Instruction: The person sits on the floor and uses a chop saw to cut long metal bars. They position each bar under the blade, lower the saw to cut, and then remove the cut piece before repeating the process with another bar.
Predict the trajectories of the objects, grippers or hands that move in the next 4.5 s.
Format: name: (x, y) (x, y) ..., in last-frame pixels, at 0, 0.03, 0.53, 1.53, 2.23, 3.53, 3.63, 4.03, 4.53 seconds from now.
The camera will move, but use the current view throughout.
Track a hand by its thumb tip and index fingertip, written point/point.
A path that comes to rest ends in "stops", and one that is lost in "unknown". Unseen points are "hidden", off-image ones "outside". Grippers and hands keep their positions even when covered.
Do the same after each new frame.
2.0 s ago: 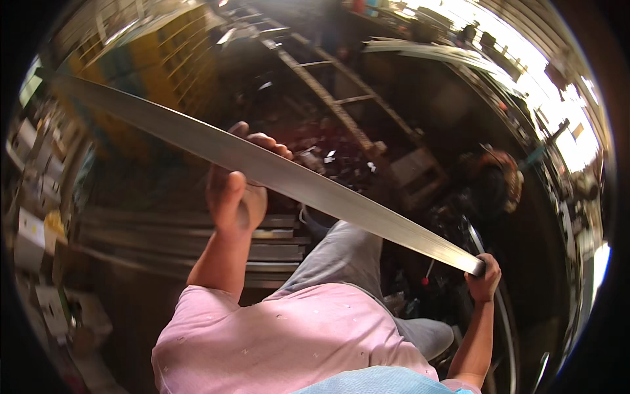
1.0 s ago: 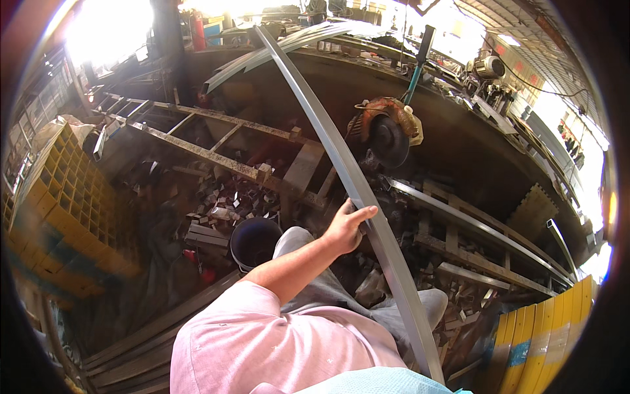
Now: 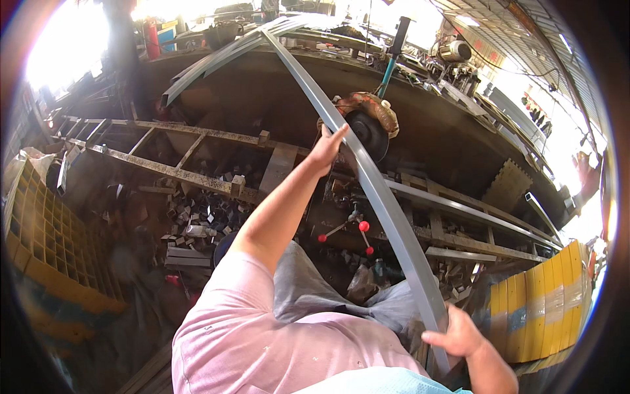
square metal bar: (362, 163) (357, 163) (299, 139) (226, 53) hidden hidden hidden hidden hidden
long square metal bar: (477, 214) (477, 214) (477, 214) (477, 214) (477, 214) (479, 219) (470, 218) (468, 236) (449, 221)
left hand: (344, 125)/(338, 124) (348, 133)/(335, 127) (332, 248)/(299, 209) (232, 99)/(230, 103) (282, 274)/(271, 275) (367, 195)/(379, 180) (344, 194)/(358, 179) (230, 200)/(238, 186) (179, 164)/(184, 141)
right hand: (422, 343)/(433, 313) (420, 334)/(429, 303) (311, 174)/(294, 195) (404, 272)/(389, 275) (440, 215)/(426, 216) (441, 205)/(424, 206) (460, 217)/(444, 209) (487, 245)/(476, 233) (464, 224)/(449, 219)

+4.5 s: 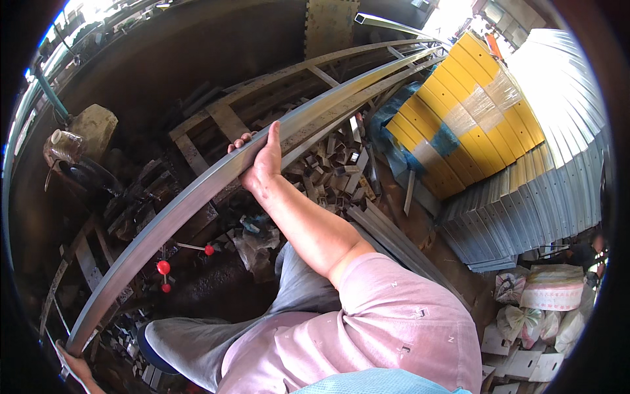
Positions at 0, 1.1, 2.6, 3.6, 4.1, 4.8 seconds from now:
long square metal bar: (236, 163) (186, 149) (136, 207) (141, 204) (214, 137) (214, 137)
left hand: (74, 350)/(56, 337) (81, 254)/(80, 240) (101, 250)/(95, 237) (81, 260)/(80, 257) unknown
right hand: (279, 122)/(253, 136) (193, 132)/(187, 142) (216, 130)/(215, 142) (205, 162)/(210, 169) (195, 196)/(209, 194) (245, 235)/(253, 229)

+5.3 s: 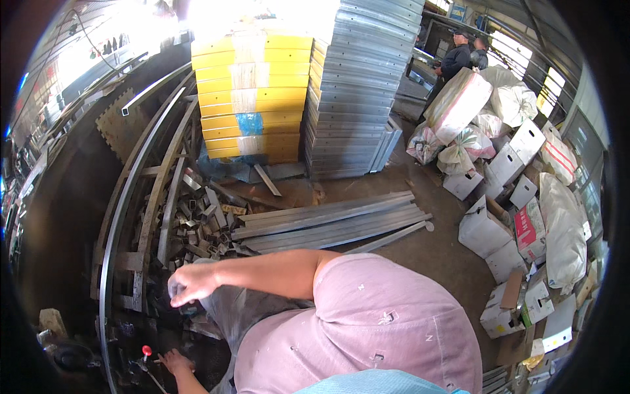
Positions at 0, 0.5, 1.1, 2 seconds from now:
vise handle with red knobs: (143, 364) (143, 366) (153, 369) (156, 362)
left hand: (195, 365)/(171, 350) (181, 351)/(171, 346) (151, 341)/(148, 347) (165, 372)/(173, 380)
right hand: (175, 306)/(180, 301) (175, 290)/(183, 291) (157, 314)/(163, 312) (169, 356)/(166, 343)

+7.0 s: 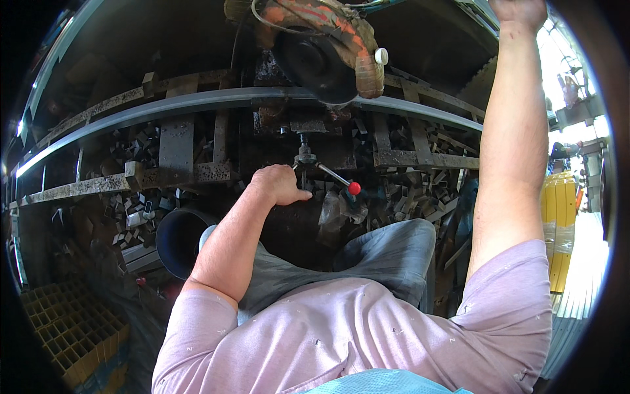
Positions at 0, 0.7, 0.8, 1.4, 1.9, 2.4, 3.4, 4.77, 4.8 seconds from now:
vise handle with red knobs: (305, 161) (296, 158) (297, 157) (296, 157) (294, 156) (294, 156) (293, 155) (307, 164) (306, 165)
chop saw head with lever: (317, 44) (330, 43) (334, 42) (338, 45) (338, 45) (335, 45) (338, 46) (301, 20) (297, 20)
left hand: (312, 198)/(282, 191) (303, 194)/(275, 180) (300, 194)/(276, 179) (301, 194)/(277, 178) (299, 195)/(275, 178) (299, 194)/(275, 179) (300, 195)/(275, 181) (309, 198)/(288, 185) (309, 197)/(289, 184)

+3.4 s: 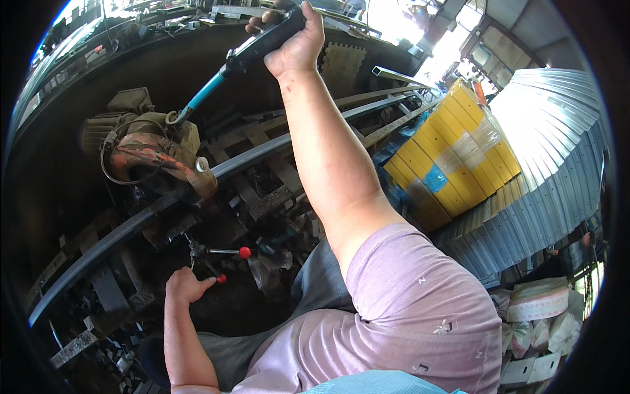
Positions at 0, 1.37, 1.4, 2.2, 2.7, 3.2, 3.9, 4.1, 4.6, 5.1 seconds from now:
square metal bar: hidden hidden hidden hidden hidden hidden (75, 269) (70, 266) (76, 310) (78, 328)
chop saw head with lever: (157, 158) (139, 137) (138, 138) (122, 143) stops
left hand: (214, 281)/(192, 281) (222, 280)/(204, 278) (222, 279)/(204, 277) (214, 277)/(193, 275) (227, 263)/(214, 254) (243, 328)/(235, 324) (105, 243)/(106, 243) (97, 239)/(101, 243) (100, 275)/(107, 280) (92, 311)/(96, 294)
right hand: (310, 3)/(283, 5) outside outside (223, 259)/(229, 250) (204, 258)/(197, 240) (213, 263)/(229, 255) (208, 247)/(208, 243) (209, 244)/(209, 241) (196, 290)/(170, 261) (179, 283)/(169, 259)

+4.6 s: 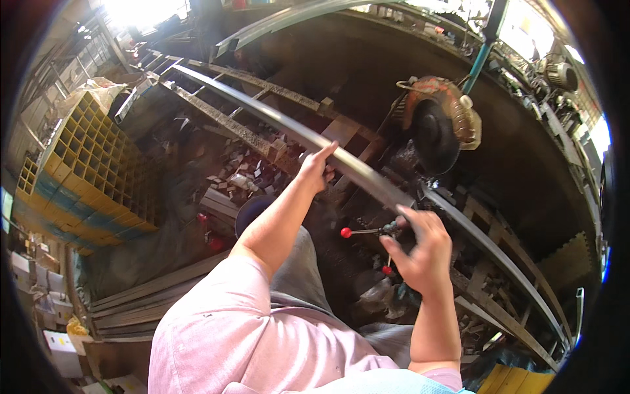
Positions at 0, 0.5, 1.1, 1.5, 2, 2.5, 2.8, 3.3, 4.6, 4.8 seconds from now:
square metal bar: (290, 126) (277, 130) (265, 131) (262, 157) (390, 186) (403, 194) (414, 176) (415, 186) (365, 133) (309, 119)
left hand: (334, 144)/(332, 152) (299, 143)/(315, 144) (257, 139)/(283, 133) (197, 117)/(230, 97) (353, 184)/(397, 187) (391, 142)/(411, 156) (406, 190)/(428, 199) (410, 301)/(435, 288) (344, 252)/(363, 217) (317, 285)/(301, 236)
right hand: (386, 239)/(403, 209) (367, 221)/(382, 206) (372, 249)/(390, 234) (451, 361)/(472, 346) outside outside outside outside (396, 257)/(372, 272) (333, 180)/(314, 194)

